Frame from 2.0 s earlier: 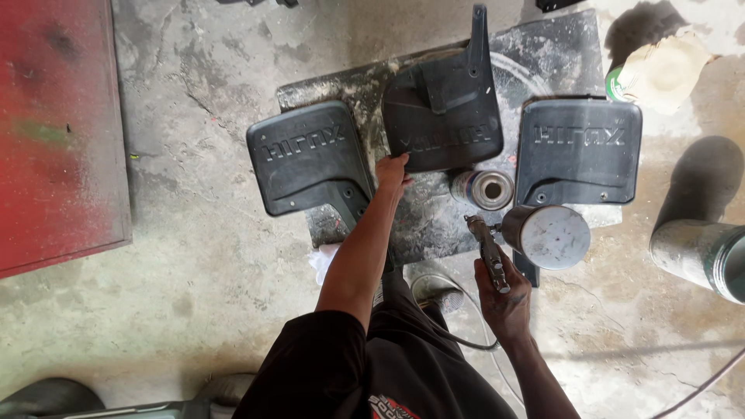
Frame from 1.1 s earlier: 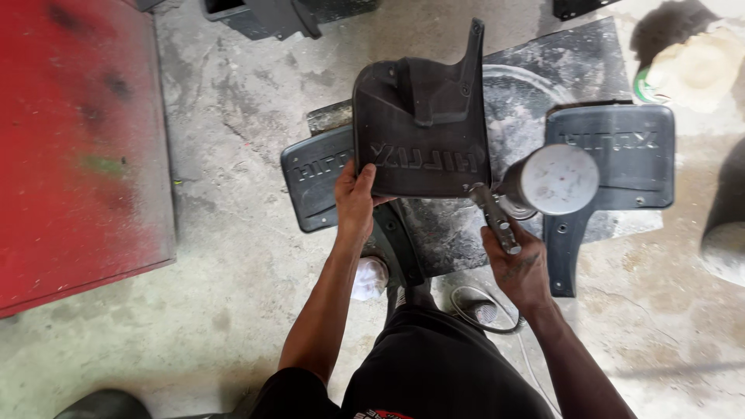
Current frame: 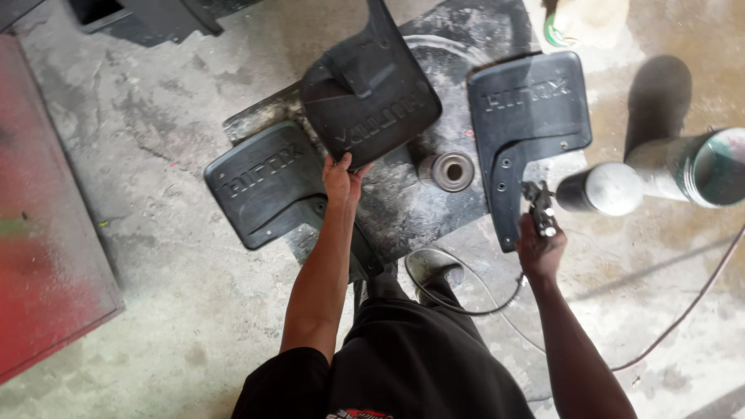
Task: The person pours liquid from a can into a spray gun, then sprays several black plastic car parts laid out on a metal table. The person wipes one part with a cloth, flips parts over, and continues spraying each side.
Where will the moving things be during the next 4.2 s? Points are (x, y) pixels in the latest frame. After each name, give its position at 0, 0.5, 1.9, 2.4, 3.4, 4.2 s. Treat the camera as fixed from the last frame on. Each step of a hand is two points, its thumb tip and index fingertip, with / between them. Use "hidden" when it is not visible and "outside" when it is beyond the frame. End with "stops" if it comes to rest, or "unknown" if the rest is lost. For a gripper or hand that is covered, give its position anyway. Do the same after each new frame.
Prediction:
metal spray gun with paint cup: (566, 200) (596, 182) (666, 212) (586, 267) (479, 264) (361, 214)
short black Hilux mud flap: (370, 93) (383, 91) (384, 99) stops
long black Hilux mud flap: (526, 119) (526, 119) (576, 170) (609, 121) (519, 115) (519, 115)
long grey air hose: (477, 313) (493, 281) (547, 345) hidden hidden (430, 308)
left hand: (347, 146)/(340, 129) (358, 134)/(351, 118) (493, 267)/(497, 254) (531, 213)/(531, 203) (379, 232)/(365, 230) (351, 253)/(337, 247)
right hand: (522, 210)/(522, 216) (554, 180)/(552, 188) (623, 238)/(612, 226) (558, 297)/(555, 282) (465, 300)/(462, 282) (358, 252)/(362, 241)

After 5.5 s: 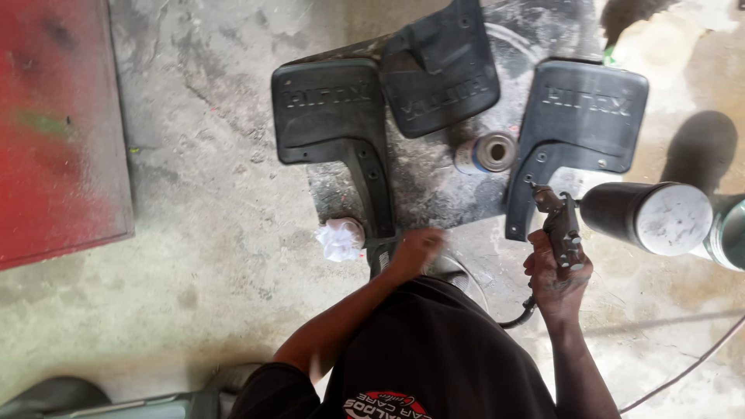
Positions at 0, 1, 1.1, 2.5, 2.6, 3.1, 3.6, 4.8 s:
metal spray gun with paint cup: (598, 221) outside outside outside (744, 157) (727, 147) (731, 134) (727, 55)
long grey air hose: (512, 324) outside outside (735, 276) (739, 270) outside (740, 224) outside
left hand: (444, 243)/(448, 235) (664, 392)/(669, 396) (682, 394)/(688, 395) (711, 236)/(714, 234) (711, 231)/(709, 226) (615, 151)/(583, 131) (614, 148)/(594, 125) (743, 132)/outside
right hand: (537, 236)/(531, 240) outside/(738, 377) outside (728, 194)/(722, 200) (722, 191)/(717, 196) (713, 181)/(710, 179) (712, 170)/(714, 172) (716, 108)/(715, 111)

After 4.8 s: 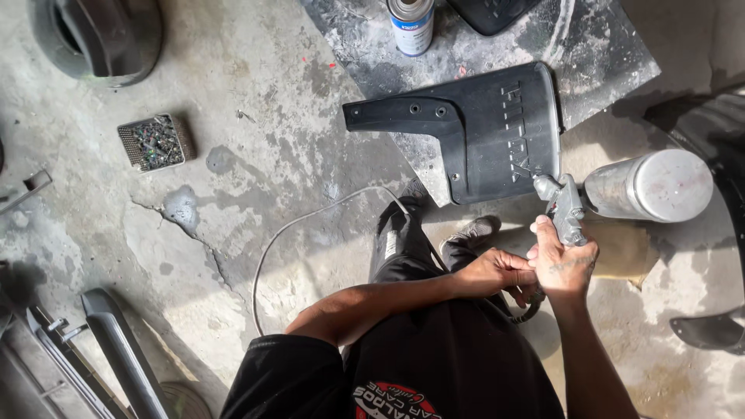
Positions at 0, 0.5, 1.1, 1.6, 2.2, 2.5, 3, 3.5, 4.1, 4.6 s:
metal spray gun with paint cup: (601, 198) (649, 209) (559, 222) (574, 245) (596, 213) (603, 178) (461, 179) (652, 232) (617, 260) (511, 267)
long grey air hose: (519, 318) (560, 333) (539, 349) (532, 368) (517, 341) (503, 317) (454, 315) (515, 353) (505, 371) (495, 394)
left hand: (531, 275)/(539, 283) (573, 286)/(586, 284) (529, 308)/(541, 306) (548, 295)/(572, 279) (516, 275)/(526, 238) (427, 261)/(427, 245) (382, 256)/(379, 248) (374, 249)/(376, 244) (379, 251)/(381, 246) (380, 245)/(384, 241)
right hand: (542, 218)/(541, 225) (585, 231)/(583, 237) (516, 261)/(514, 260) (538, 283)/(532, 283) (551, 245)/(542, 244) (545, 202)/(541, 210) (435, 224)/(440, 220) (579, 245)/(575, 248) (558, 276)/(555, 278) (482, 302)/(488, 305)

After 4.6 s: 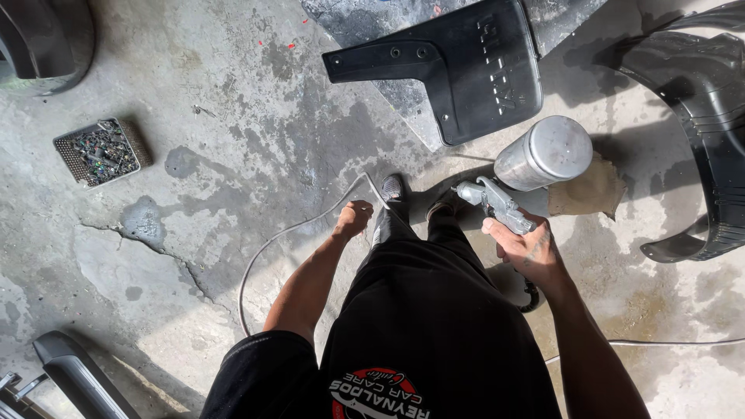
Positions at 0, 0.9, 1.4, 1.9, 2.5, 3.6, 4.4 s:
metal spray gun with paint cup: (517, 183) (578, 156) outside outside outside outside outside
long grey air hose: (524, 308) (529, 293) (555, 130) (554, 98) (576, 76) (516, 2) (539, 16)
left hand: (374, 208)/(376, 205) (448, 218)/(451, 204) (485, 193)/(475, 192) (489, 180)/(483, 179) (494, 180)/(488, 179) (492, 123)/(481, 115) (494, 140)/(489, 134)
right hand: (495, 223)/(500, 227) (537, 195)/(531, 196) outside outside outside outside outside

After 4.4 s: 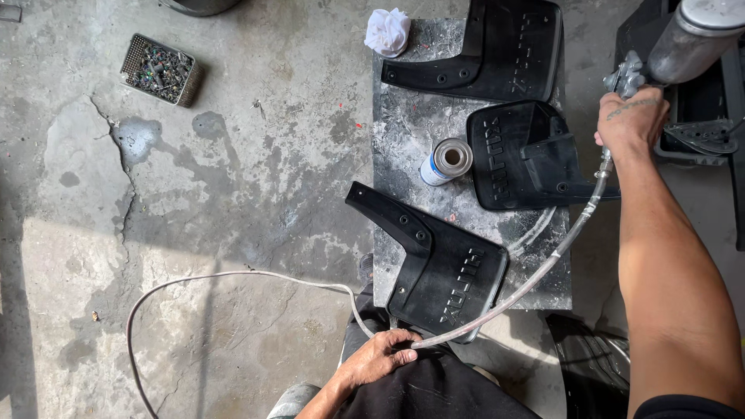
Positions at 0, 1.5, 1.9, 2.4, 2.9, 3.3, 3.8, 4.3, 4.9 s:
metal spray gun with paint cup: (654, 63) (612, 180) (651, 216) (720, 250) (569, 258) (601, 303) (482, 343) (356, 235) (421, 181)
long grey air hose: (503, 306) (524, 380) (545, 407) (548, 404) outside outside outside (258, 337) (318, 227)
left hand: (417, 356)/(420, 344) (408, 374)/(408, 372) (413, 384)/(415, 379) (417, 385)/(419, 381) (398, 388)/(400, 377) (379, 365)/(384, 355) (281, 339)/(288, 326) (177, 277)/(183, 271) (254, 201)/(260, 193)
right hand: (608, 94)/(604, 108) (576, 211)/(572, 214) (599, 240)/(596, 249) (661, 263)/(653, 271) (543, 294)/(541, 300) (555, 326)/(550, 323) (439, 344)/(437, 345) (319, 260)/(321, 255) (375, 187)/(376, 191)

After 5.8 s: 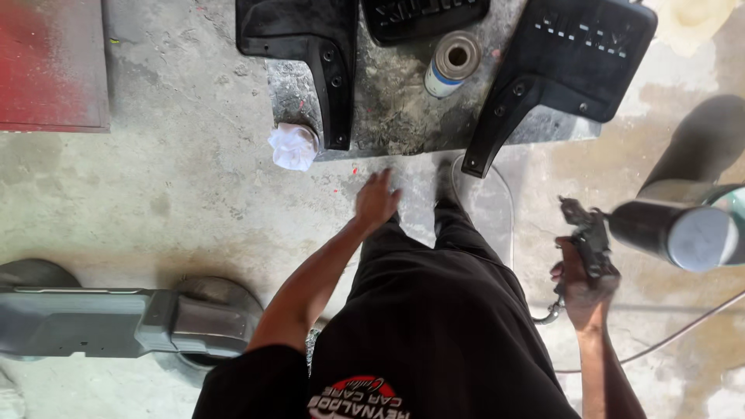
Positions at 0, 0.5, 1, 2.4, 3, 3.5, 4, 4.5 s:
metal spray gun with paint cup: (624, 235) (648, 285) (713, 241) (744, 234) (707, 217) (637, 124) (639, 106) (587, 86)
long black Hilux mud flap: (570, 61) (570, 61) (612, 40) (581, 4) (559, 17) (565, 25) stops
long grey air hose: (540, 320) (522, 209) (534, 203) hidden (515, 168) (552, 199) (548, 182) (516, 158)
left hand: (402, 192)/(389, 168) (488, 165)/(475, 117) (498, 160)/(489, 107) (566, 127)/(591, 120) (554, 164)/(524, 160) (570, 109)/(567, 70) (554, 89)/(542, 51) outside
right hand: (583, 254)/(567, 242) (599, 290)/(597, 279) (654, 253)/(654, 244) (684, 245)/(688, 226) (651, 239)/(651, 224) (588, 141)/(584, 146) (586, 125)/(582, 129) (543, 110)/(545, 104)

